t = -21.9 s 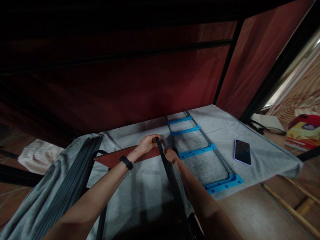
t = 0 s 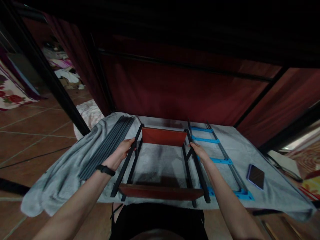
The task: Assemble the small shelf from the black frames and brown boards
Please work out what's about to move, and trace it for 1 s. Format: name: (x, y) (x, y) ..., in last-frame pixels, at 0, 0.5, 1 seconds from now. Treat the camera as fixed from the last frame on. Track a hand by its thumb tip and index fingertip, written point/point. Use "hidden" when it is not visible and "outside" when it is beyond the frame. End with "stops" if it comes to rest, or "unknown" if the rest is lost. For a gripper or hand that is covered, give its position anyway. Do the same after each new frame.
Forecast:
small shelf with black frames and brown boards: (162, 163) (165, 144) (163, 144)
right hand: (188, 142)/(190, 146) (203, 125)/(202, 131) (227, 151)/(212, 155)

